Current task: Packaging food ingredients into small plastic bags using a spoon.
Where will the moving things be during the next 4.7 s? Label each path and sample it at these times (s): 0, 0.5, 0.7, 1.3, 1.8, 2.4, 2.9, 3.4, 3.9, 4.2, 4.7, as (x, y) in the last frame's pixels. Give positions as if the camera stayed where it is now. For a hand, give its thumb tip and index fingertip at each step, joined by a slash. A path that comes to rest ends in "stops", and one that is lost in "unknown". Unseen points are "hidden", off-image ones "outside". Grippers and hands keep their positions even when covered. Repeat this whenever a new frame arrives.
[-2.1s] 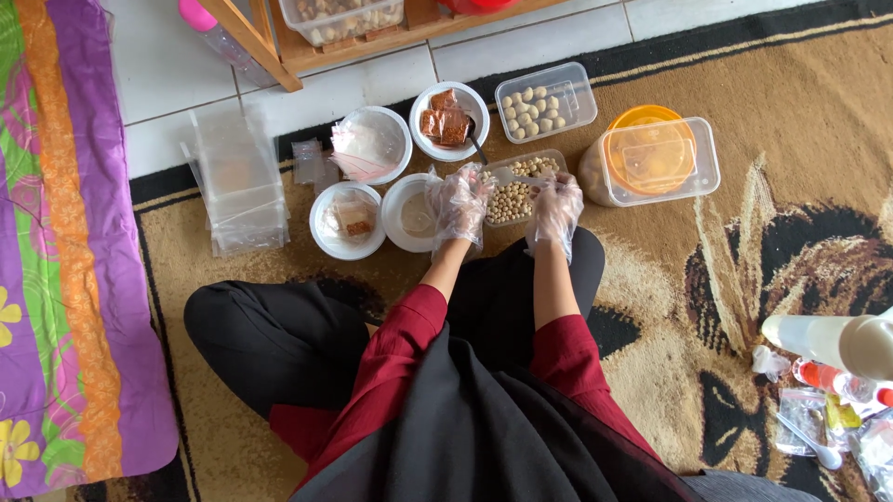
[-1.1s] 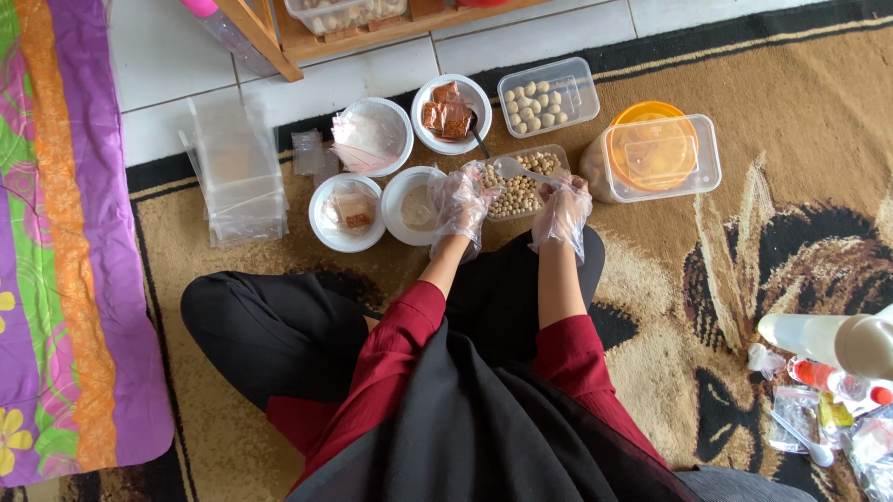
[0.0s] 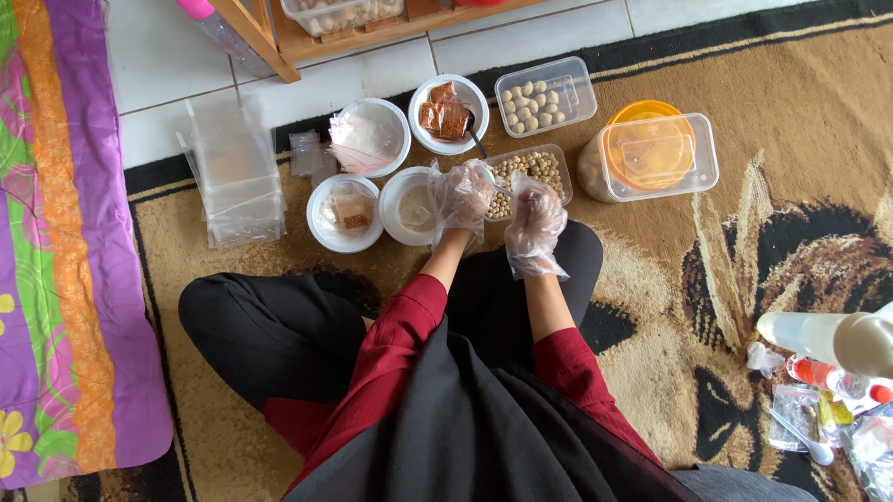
white plastic spoon: (500, 184) (526, 173) (516, 173) (520, 169) (511, 182) (533, 175) (520, 172) (517, 170) (528, 173) (525, 174) (520, 169)
small clear bag of round snacks: (480, 185) (473, 181) (473, 182) (478, 184) (478, 187) (462, 178) (476, 182) (476, 183) (476, 188) (479, 184) (475, 179)
left hand: (496, 180)/(462, 155) (495, 182)/(478, 173) (487, 175)/(469, 172) (501, 185)/(484, 176) (495, 183)/(474, 178) (458, 189)/(471, 167) (495, 185)/(479, 167) (496, 193)/(477, 167) (491, 183)/(472, 177) (485, 174)/(479, 180) (494, 181)/(478, 177)
right hand: (529, 191)/(521, 198) (551, 177)/(550, 174) (542, 171)/(541, 170) (570, 167)/(562, 173) (548, 177)/(542, 179) (563, 185)/(569, 174) (559, 166)/(555, 163) (557, 165)/(558, 162) (581, 165)/(574, 168) (576, 162)/(570, 166) (554, 175)/(551, 165)

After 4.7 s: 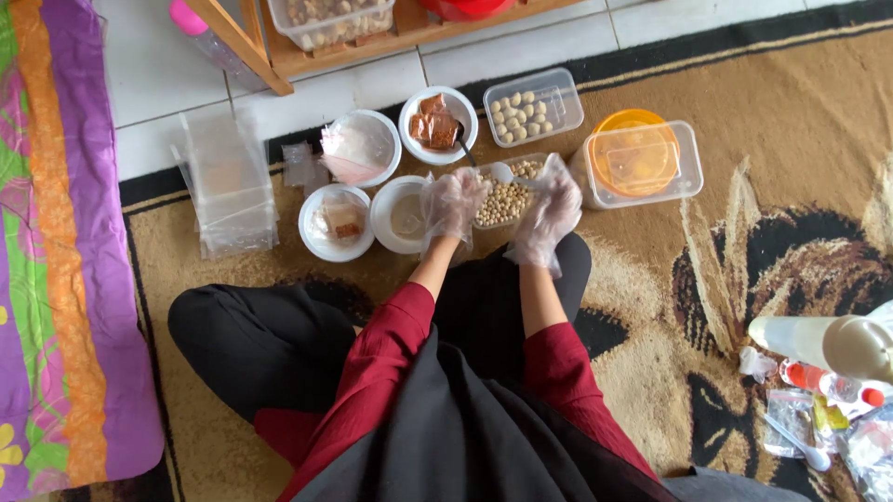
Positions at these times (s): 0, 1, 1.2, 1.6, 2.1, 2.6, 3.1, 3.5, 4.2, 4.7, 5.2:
white plastic spoon: (513, 179) (508, 179) (512, 179) (514, 182) (499, 192) (692, 228) (577, 220) (561, 228) (567, 202) (533, 197) (516, 183)
small clear bag of round snacks: (470, 188) (472, 193) (471, 194) (472, 195) (473, 191) (374, 223) (268, 254) (264, 257) (264, 250) stops
clear rectangular lid: (645, 165) (645, 165) (645, 165) (645, 165) (645, 165) (652, 168) (552, 170) (529, 190) (521, 187) stops
left hand: (489, 190)/(473, 186) (492, 205)/(472, 177) (490, 202)/(472, 178) (491, 202)/(473, 181) (492, 195)/(469, 169) (402, 218)/(365, 188) (290, 246)/(254, 235) (286, 248)/(251, 239) (286, 242)/(250, 233) stops
right hand: (546, 183)/(543, 174) (546, 179)/(545, 176) (553, 176)/(547, 176) (563, 183)/(559, 185) (525, 203)/(518, 198) (572, 195)/(614, 160) (513, 212)/(517, 206) (506, 211)/(512, 201) (491, 196)/(499, 203) (474, 159)/(482, 163) (454, 161)/(470, 155)

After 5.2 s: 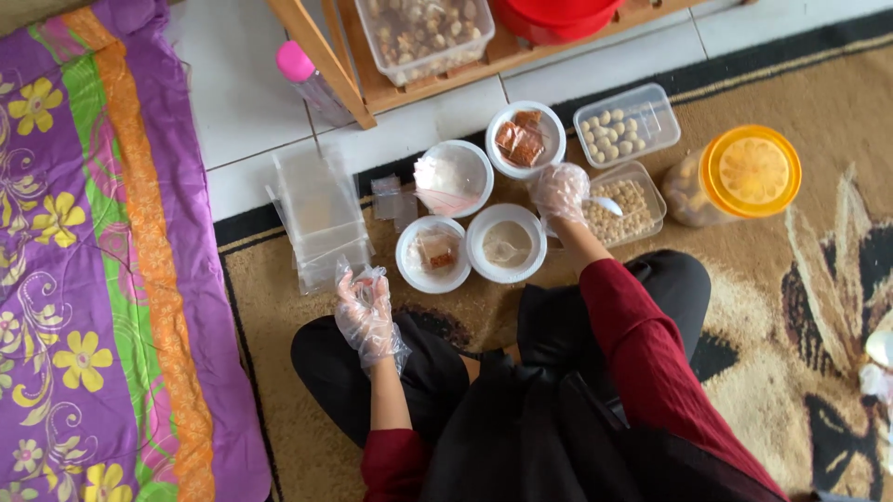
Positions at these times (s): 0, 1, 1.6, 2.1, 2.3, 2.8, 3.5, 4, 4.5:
white plastic spoon: (600, 202) (624, 147) (600, 92) (602, 90) (635, 90) (708, 152) (587, 141) (693, 143) (615, 81)
black plastic spoon: hidden (542, 112) (530, 131) (520, 148) (531, 97) (611, 126) (620, 119) (621, 124) (517, 114)
left hand: (382, 279)/(353, 272) (379, 281)/(348, 273) (386, 278)/(360, 268) (385, 273)/(369, 269) stops
right hand: (534, 184)/(546, 175) (561, 133)/(565, 123) (540, 113)/(539, 115) (548, 119)/(544, 110) (569, 97)/(565, 104) (643, 124)/(652, 112) (522, 184)/(524, 170) (623, 138)/(629, 120) (567, 85)/(561, 79)

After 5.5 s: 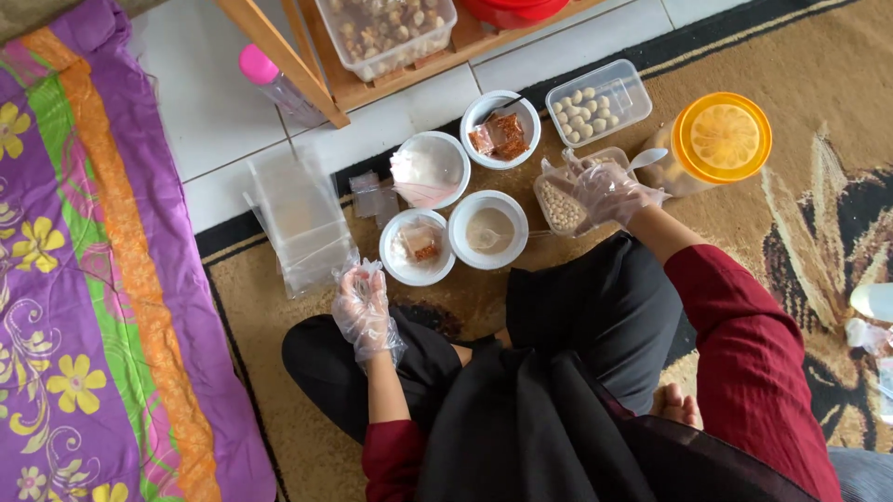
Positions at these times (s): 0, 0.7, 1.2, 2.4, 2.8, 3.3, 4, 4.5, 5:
white plastic spoon: (642, 160) (601, 182) (583, 195) stops
small clear bag of round snacks: (363, 282) (380, 289) (451, 300) (477, 362) (469, 358) (474, 348) (490, 338) (486, 332) (470, 344)
left hand: (381, 274)/(360, 270) (380, 273)/(373, 265) (432, 271)/(438, 249) (471, 310)/(457, 309) (469, 326)/(459, 319) (482, 319)/(474, 305) (501, 318)/(496, 314) (500, 311)/(494, 315) (442, 341)/(436, 304)
right hand: (576, 238)/(542, 172) (521, 207)/(526, 190) (460, 293)/(455, 275) (482, 329)/(482, 296) (473, 332)/(482, 292) (480, 326)/(488, 302) (509, 323)/(510, 317) (506, 320)/(503, 321) (491, 312)/(499, 317)

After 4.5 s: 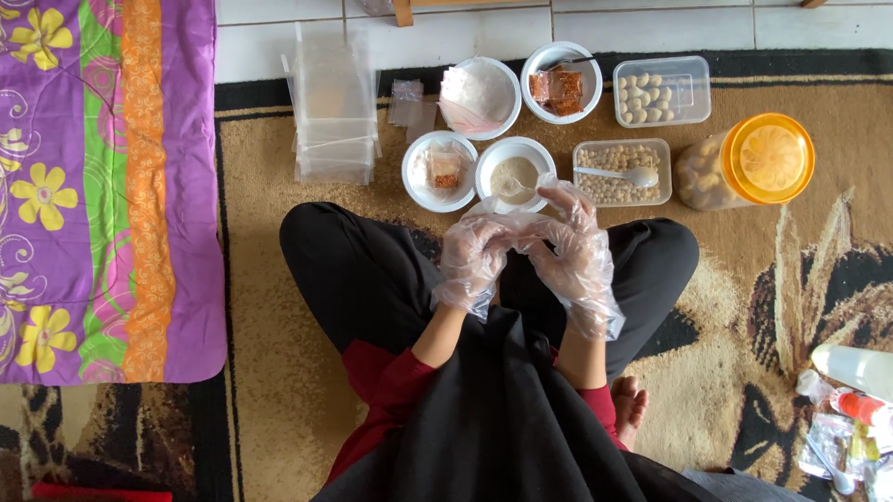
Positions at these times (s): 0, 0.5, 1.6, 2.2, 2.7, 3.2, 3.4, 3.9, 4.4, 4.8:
small clear bag of round snacks: (516, 229) (507, 223) (496, 235) (460, 258) (431, 194) (435, 170) stops
small empty clear plastic bag: hidden hidden hidden hidden hidden hidden hidden (468, 98) (483, 91) (474, 189)
left hand: (519, 233)/(513, 235) (461, 235)/(469, 196) (488, 229)/(487, 205) (465, 244)/(462, 234) (429, 199)/(429, 196) (400, 169)/(404, 161) (436, 195)/(421, 154) (453, 205)/(421, 147) (452, 189)/(386, 105) (485, 213)/(479, 157)
right hand: (525, 241)/(523, 239) (519, 222)/(525, 229) (511, 236)/(522, 210) (468, 252)/(467, 237) (438, 192)/(444, 198) (456, 164)/(452, 164) (462, 158)/(463, 157) (469, 113)/(473, 109) (482, 83)/(483, 85) (475, 185)/(484, 177)

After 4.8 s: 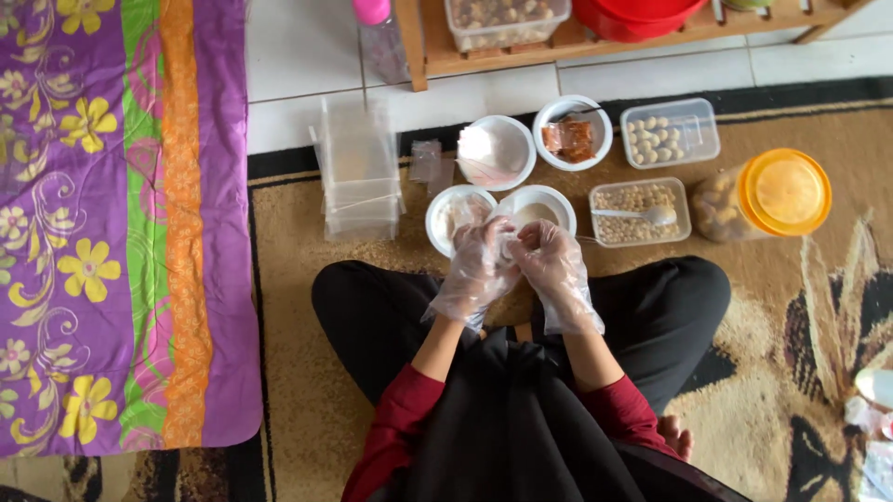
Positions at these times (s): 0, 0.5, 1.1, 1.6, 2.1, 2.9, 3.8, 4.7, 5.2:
white plastic spoon: (638, 215) (616, 213) (596, 227) (591, 184) (554, 214) (542, 253) (546, 173) outside hidden
small empty clear plastic bag: (509, 248) (562, 292) (532, 296) (545, 329) (543, 336) (544, 336) (506, 275) (451, 208) (452, 211)
clear square lid: (508, 13) (508, 13) (508, 13) (508, 13) (508, 13) (508, 13) (508, 13) outside outside
left hand: (520, 269)/(512, 218) (540, 268)/(549, 215) (457, 256)/(531, 218) (503, 270)/(565, 248) (505, 267)/(560, 261) (529, 299)/(563, 250) (506, 238)/(531, 220) (428, 180)/(454, 174) (432, 215)/(446, 177)
right hand: (512, 247)/(518, 237) (625, 221)/(640, 209) (614, 211)/(614, 225) (604, 199)/(608, 178) (566, 245)/(564, 210) (566, 272)/(549, 202) (600, 132)/(579, 113) outside outside

